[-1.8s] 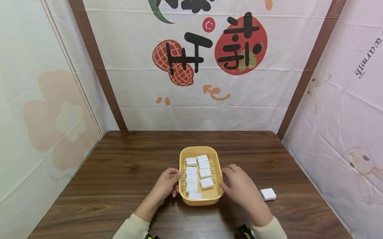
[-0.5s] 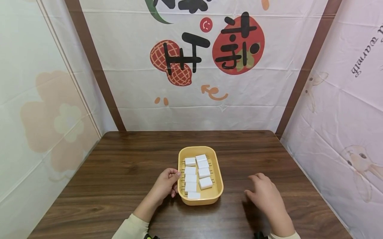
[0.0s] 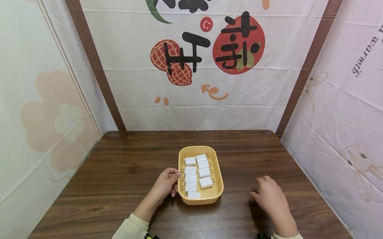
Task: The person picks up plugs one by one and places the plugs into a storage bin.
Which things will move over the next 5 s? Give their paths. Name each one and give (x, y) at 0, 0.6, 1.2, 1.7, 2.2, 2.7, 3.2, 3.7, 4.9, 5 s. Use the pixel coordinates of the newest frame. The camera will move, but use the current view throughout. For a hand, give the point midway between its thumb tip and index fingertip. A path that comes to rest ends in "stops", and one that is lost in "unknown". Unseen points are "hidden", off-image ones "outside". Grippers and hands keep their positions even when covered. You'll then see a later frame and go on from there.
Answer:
white charger plug: (266, 192) (266, 192) (263, 191) (263, 192) (262, 191) (255, 189) (248, 186) (241, 183) (222, 180) (221, 180)
right hand: (245, 187) (250, 189) (255, 192) (255, 194) (255, 193) (249, 190) (241, 188) (234, 185) (215, 180) (214, 181)

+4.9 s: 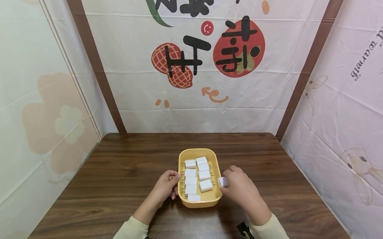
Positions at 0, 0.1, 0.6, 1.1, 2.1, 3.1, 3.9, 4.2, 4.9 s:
white charger plug: (223, 182) (222, 182) (218, 181) (213, 182) (207, 187) (205, 190) (204, 192) stops
right hand: (215, 182) (214, 183) (210, 184) (206, 184) (199, 191) (199, 194) stops

